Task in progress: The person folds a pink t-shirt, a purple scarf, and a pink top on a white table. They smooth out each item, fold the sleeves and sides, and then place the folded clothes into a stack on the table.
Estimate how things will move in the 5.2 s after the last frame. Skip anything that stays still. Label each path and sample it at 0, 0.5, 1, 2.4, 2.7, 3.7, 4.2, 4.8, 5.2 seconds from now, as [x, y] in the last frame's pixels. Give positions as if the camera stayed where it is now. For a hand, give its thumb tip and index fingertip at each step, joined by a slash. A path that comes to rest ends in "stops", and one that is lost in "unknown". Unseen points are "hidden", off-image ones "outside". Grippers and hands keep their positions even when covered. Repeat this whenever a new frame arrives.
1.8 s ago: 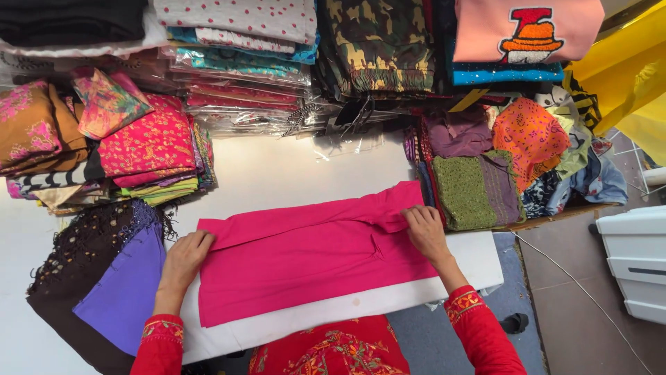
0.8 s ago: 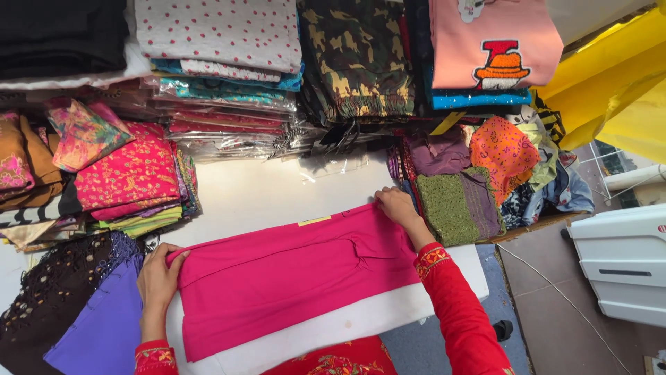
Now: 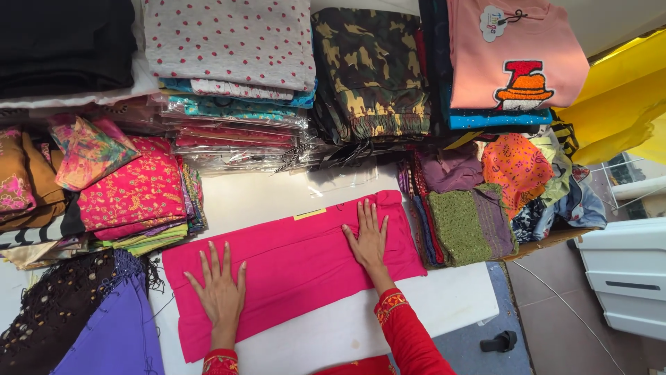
left hand: [244, 264]/[225, 242] [256, 259]/[240, 236] [368, 245]/[363, 216] [335, 232]/[322, 209] [205, 270]/[181, 254] [210, 318]/[194, 300] [181, 348]/[168, 345] [226, 336]/[202, 324] [193, 359]/[178, 358]
right hand: [344, 225]/[362, 201] [387, 207]/[388, 189] [363, 208]/[375, 186] [356, 224]/[370, 200] [358, 227]/[373, 205] [341, 277]/[351, 253] [399, 272]/[415, 265] [365, 287]/[383, 264] [323, 249]/[322, 242]

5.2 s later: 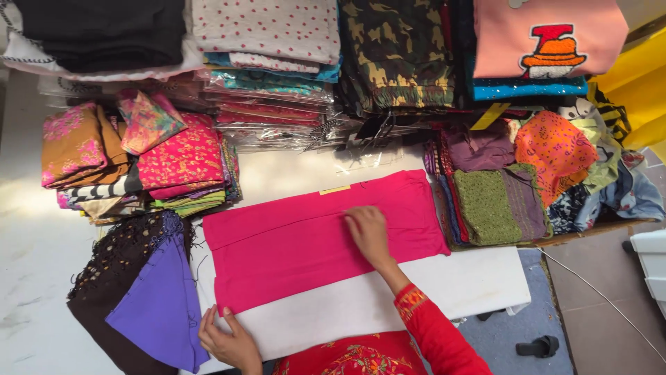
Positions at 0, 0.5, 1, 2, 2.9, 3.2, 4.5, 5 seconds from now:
pink printed t-shirt: [325, 239] [330, 237] [345, 226] [355, 234] [355, 231] [388, 227] [395, 228] [341, 248]
left hand: [228, 309]/[216, 307] [237, 300]/[222, 308] [287, 286]/[281, 284] [337, 300]/[321, 273] [267, 210]/[250, 201] [336, 187]/[331, 176] [360, 200]/[347, 188] [286, 230]/[269, 217]
right hand: [347, 219]/[347, 212] [218, 227]/[196, 221] [252, 209]/[246, 204] [271, 232]/[273, 202] [282, 299]/[273, 284] [367, 273]/[363, 261] [365, 280]/[373, 262] [313, 325]/[311, 303]

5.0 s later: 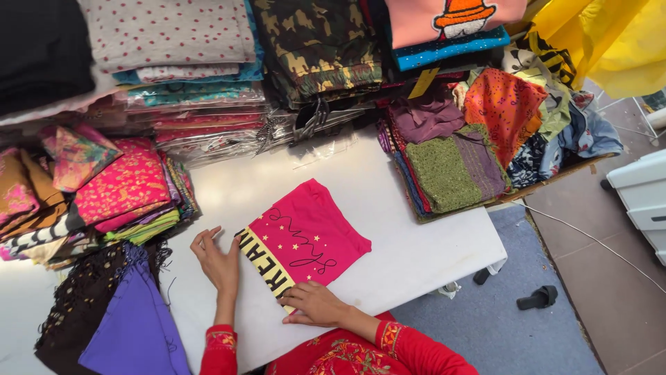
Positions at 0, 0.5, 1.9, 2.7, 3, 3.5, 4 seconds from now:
pink printed t-shirt: [302, 242] [297, 251] [302, 199] [298, 228] stops
left hand: [242, 237]/[222, 228] [278, 233]/[280, 216] [270, 181]/[269, 161] [284, 244]/[270, 223] [294, 244]/[273, 221] [269, 244]/[240, 239] [266, 234]/[261, 233]
right hand: [286, 322]/[281, 302] [332, 256]/[342, 235] [343, 204]/[342, 188] [320, 227]/[321, 204] [310, 231]/[315, 202] [347, 219]/[363, 205] [336, 224]/[342, 224]

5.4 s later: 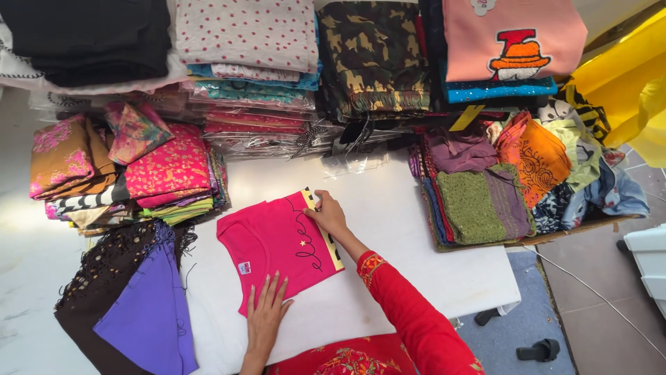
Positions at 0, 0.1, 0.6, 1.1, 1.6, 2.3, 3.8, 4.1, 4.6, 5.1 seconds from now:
pink printed t-shirt: [279, 248] [280, 247] [301, 238] [322, 231] [331, 257] [327, 262] [494, 24] stops
left hand: [293, 302]/[283, 276] [280, 303]/[277, 279] [261, 287]/[278, 268] [313, 286]/[293, 279] [322, 310]/[308, 304] [303, 273]/[299, 272] [487, 5]/outside [482, 24]/outside [483, 25]/outside [487, 21]/outside
right hand: [304, 210]/[316, 193] [300, 212]/[314, 202] [334, 212]/[338, 202] [374, 224]/[375, 232] [390, 260]/[392, 266] [342, 231]/[353, 229] [515, 1]/outside [494, 19]/outside [497, 20]/outside [501, 12]/outside

